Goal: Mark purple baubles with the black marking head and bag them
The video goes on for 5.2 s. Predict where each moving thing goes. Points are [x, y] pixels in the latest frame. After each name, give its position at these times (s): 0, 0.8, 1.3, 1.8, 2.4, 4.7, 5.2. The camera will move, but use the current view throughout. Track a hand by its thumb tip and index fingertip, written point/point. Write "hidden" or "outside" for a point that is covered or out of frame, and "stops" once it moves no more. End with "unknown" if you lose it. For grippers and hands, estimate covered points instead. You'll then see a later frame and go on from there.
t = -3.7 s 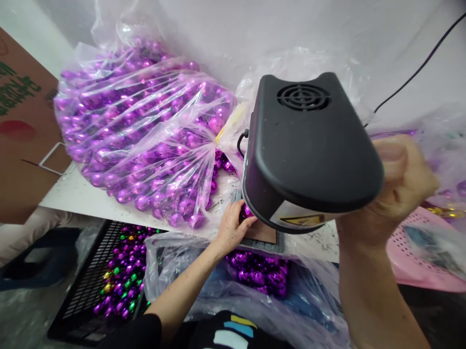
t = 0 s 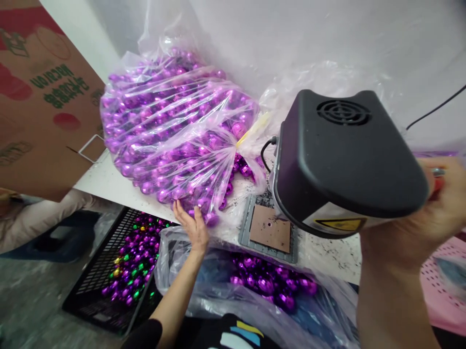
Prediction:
red-handled press lever: [435, 181] [435, 182] [437, 181] [438, 182] [439, 180] [365, 274] [354, 272]
purple bauble: hidden [234, 200] [241, 223] [246, 223] [264, 220] [268, 229] [268, 229]
left hand: [201, 208]/[184, 197] [223, 197]/[237, 184] [249, 235]/[244, 207] [247, 218]/[250, 214] [273, 230]/[264, 211] [282, 231]/[280, 215] [279, 231]/[278, 217]
right hand: [408, 161]/[386, 174] [398, 159]/[382, 173] [404, 161]/[384, 174] [426, 158]/[384, 174] [426, 157]/[384, 175] [339, 256]/[335, 254] [337, 255]/[330, 254]

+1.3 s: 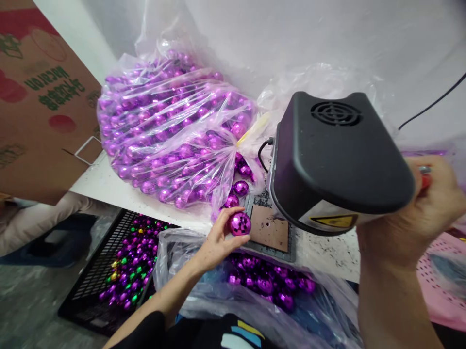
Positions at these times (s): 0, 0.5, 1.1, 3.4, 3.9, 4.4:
red-handled press lever: [424, 179] [425, 180] [426, 178] [361, 271] [351, 270] [375, 267]
purple bauble: [240, 224] [245, 224] [262, 221] [267, 229] stops
left hand: [248, 235]/[243, 208] [246, 219]/[248, 214] [271, 231]/[263, 211] [280, 231]/[278, 215] [277, 231]/[276, 217] [278, 230]/[275, 215]
right hand: [393, 161]/[376, 173] [412, 157]/[376, 173] [413, 157]/[376, 174] [336, 254]/[332, 252] [334, 253]/[327, 252] [336, 244]/[335, 235]

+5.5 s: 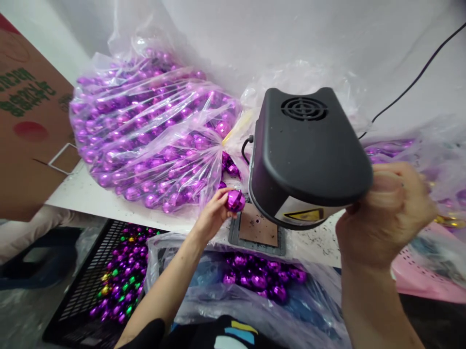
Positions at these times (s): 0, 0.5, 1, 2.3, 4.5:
purple bauble: [235, 201] [246, 221] [253, 222] hidden [257, 223]
left hand: [228, 194]/[234, 189] [250, 226]/[247, 212] [261, 227]/[256, 212] [266, 226]/[260, 206] [270, 228]/[264, 211]
right hand: [372, 168]/[345, 180] [379, 146]/[344, 167] [378, 145]/[344, 169] [381, 149]/[347, 170] [364, 210]/[345, 201]

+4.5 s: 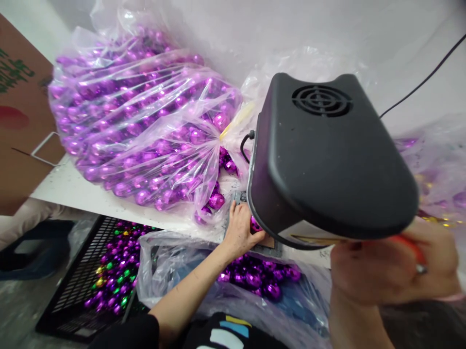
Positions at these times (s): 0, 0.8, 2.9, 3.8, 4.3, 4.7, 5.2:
red-handled press lever: [404, 248] [419, 235] hidden hidden [376, 258] [396, 232] [430, 186]
purple bauble: [216, 201] [221, 198] hidden hidden [257, 222] [255, 261] hidden
left hand: [267, 229]/[263, 212] [217, 202]/[227, 192] [265, 229]/[259, 209] [266, 229]/[259, 209] [266, 228]/[260, 212] [254, 270]/[262, 247] [211, 206]/[197, 194]
right hand: [386, 230]/[360, 215] [374, 213]/[357, 213] unknown

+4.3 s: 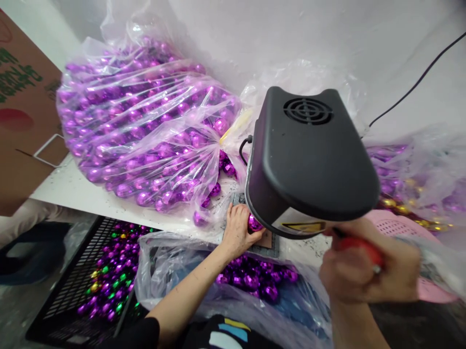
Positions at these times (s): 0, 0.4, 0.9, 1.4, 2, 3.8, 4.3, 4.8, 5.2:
red-handled press lever: [360, 249] [374, 224] [396, 183] hidden hidden hidden hidden [365, 242] [375, 224]
purple bauble: [255, 223] [254, 261] hidden hidden hidden hidden hidden hidden hidden
purple bauble: hidden hidden [214, 207] [217, 208] [236, 222] [251, 229] [251, 230] [254, 224] hidden
left hand: [264, 229]/[258, 214] [252, 271]/[260, 247] [211, 208]/[197, 196] [219, 212]/[217, 203] [235, 219]/[238, 211] [264, 231]/[261, 212] [265, 231]/[260, 211] [264, 228]/[260, 215] [260, 289]/[255, 242]
right hand: [327, 236]/[327, 221] [373, 169]/[345, 180] [383, 168]/[346, 180] [382, 166]/[344, 175] [379, 156]/[347, 176] unknown

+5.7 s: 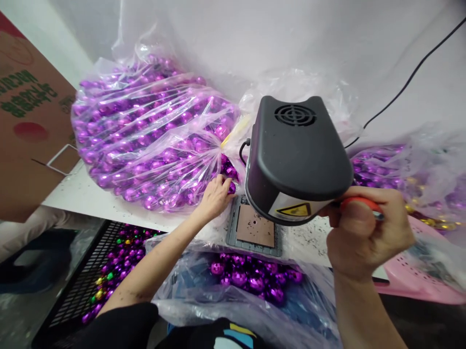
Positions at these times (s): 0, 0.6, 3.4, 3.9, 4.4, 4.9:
red-handled press lever: [362, 205] [364, 190] hidden hidden hidden hidden
purple bauble: [230, 187] [246, 215] [263, 261] hidden hidden hidden
purple bauble: hidden hidden hidden [213, 201] [224, 201] [226, 200]
left hand: [235, 193]/[235, 182] [252, 221]/[249, 208] [270, 272]/[268, 246] [178, 191]/[166, 185] [218, 201]/[221, 192] [225, 208]/[222, 190]
right hand: [349, 199]/[333, 196] [354, 186]/[334, 187] unknown

